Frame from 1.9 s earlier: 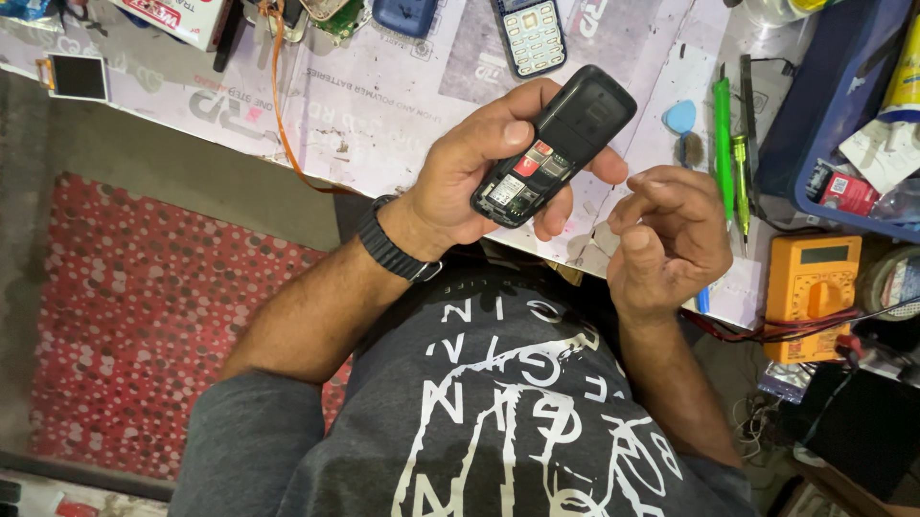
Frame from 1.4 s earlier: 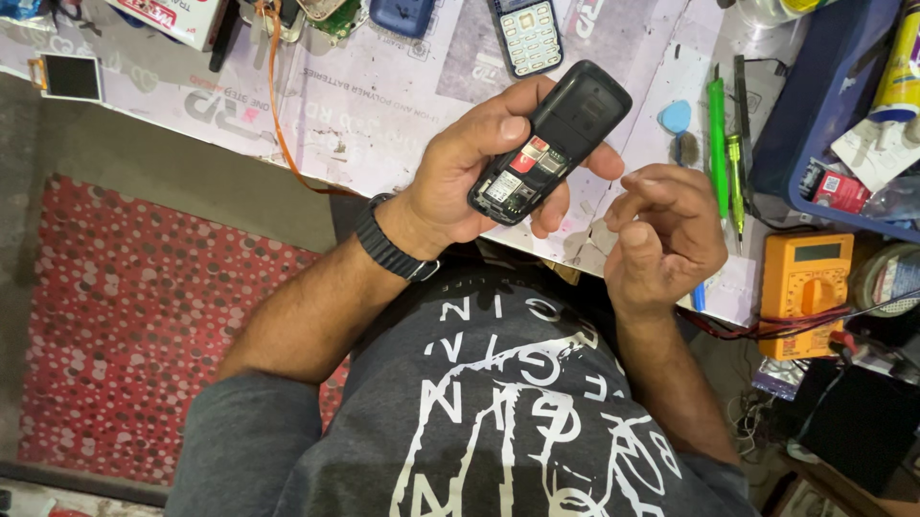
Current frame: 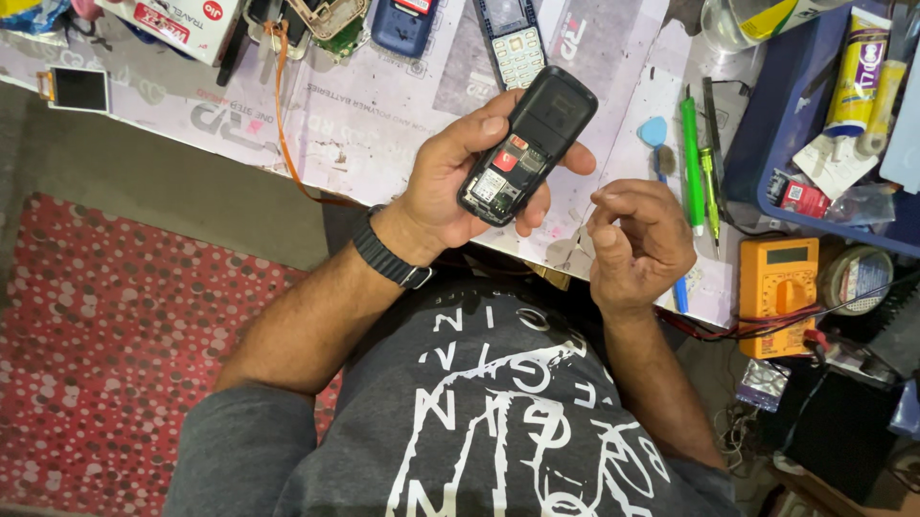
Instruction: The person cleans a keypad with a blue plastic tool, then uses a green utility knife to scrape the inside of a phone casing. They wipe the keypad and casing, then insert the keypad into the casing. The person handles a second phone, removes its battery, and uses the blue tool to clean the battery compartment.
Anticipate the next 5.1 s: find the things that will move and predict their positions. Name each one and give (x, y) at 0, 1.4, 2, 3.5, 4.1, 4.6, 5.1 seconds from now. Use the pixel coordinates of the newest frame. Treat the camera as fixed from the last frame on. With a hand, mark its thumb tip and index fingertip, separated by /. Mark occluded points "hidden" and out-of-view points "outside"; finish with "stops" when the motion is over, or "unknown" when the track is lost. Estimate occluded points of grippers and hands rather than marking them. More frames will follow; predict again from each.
black keypad phone body without covers: (528, 146) (588, 158) (586, 162) (626, 184) (618, 188) (675, 197) (675, 197)
blue toothbrush: (673, 230) (673, 230) (673, 230) (673, 230) (673, 230) (688, 188) (905, 68)
left hand: (492, 114)/(558, 106) (566, 130)/(554, 137) (562, 125)/(552, 145) (546, 221)/(572, 168) (533, 181)/(566, 180) (618, 98)/(646, 71) outside
right hand: (601, 225)/(611, 198) (576, 197)/(590, 163) (583, 195)/(594, 162) (601, 177)/(604, 162) (804, 135)/(812, 120) (678, 206)/(700, 213) (864, 62)/(896, 12)

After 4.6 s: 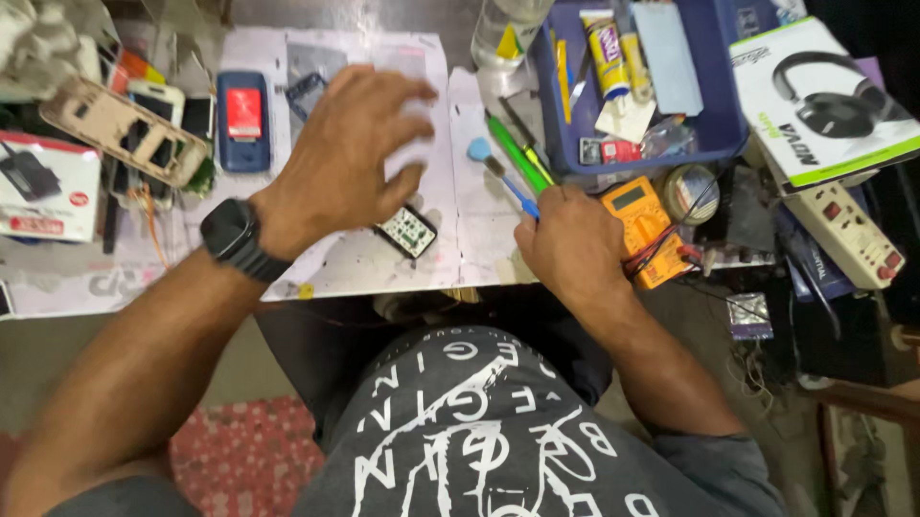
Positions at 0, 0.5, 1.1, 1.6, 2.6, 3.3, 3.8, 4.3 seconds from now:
black keypad phone body without covers: (400, 224) (400, 224) (400, 224) (400, 224) (400, 224) (346, 182) (329, 178) (295, 174)
blue toothbrush: (523, 200) (572, 71) (541, 64) (537, 61) (551, 75) (481, 209) (462, 224) (456, 225)
left hand: (413, 167)/(417, 143) outside outside outside (449, 112)/(454, 53) (359, 210)/(379, 169) (395, 206)/(403, 146) (387, 202)/(384, 149)
right hand: (529, 216)/(549, 213) (555, 75)/(564, 36) (527, 69)/(556, 13) (528, 66)/(550, 12) (564, 89)/(560, 36) (494, 212)/(468, 184) (475, 254)/(464, 219) (470, 253)/(458, 219)

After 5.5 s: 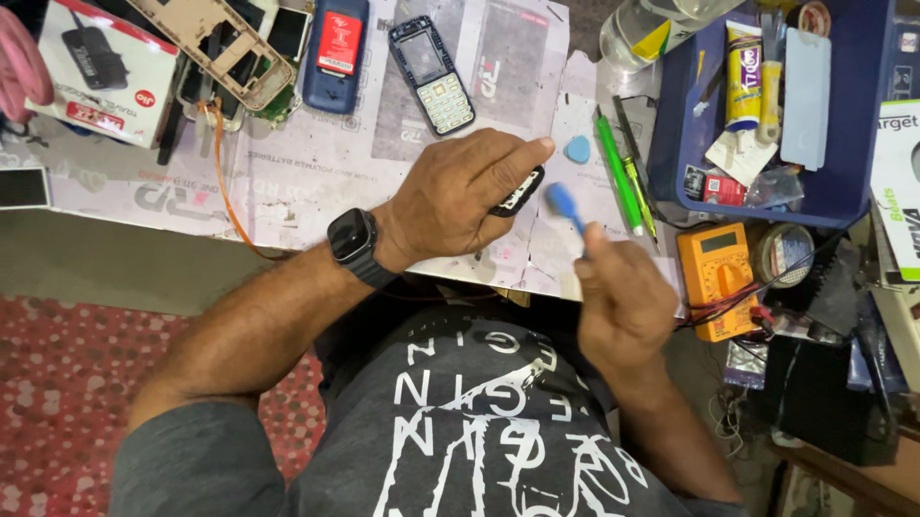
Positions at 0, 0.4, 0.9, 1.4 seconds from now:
black keypad phone body without covers: (516, 192) (515, 177) (481, 189) (490, 200)
blue toothbrush: (581, 228) (530, 224) (591, 202) (558, 199)
left hand: (510, 204)/(549, 138) (499, 196)/(535, 126) (492, 141)/(546, 159) (494, 149)/(552, 171)
right hand: (577, 264)/(587, 233) (526, 252)/(543, 217) (594, 227)/(604, 190) (592, 226)/(561, 192)

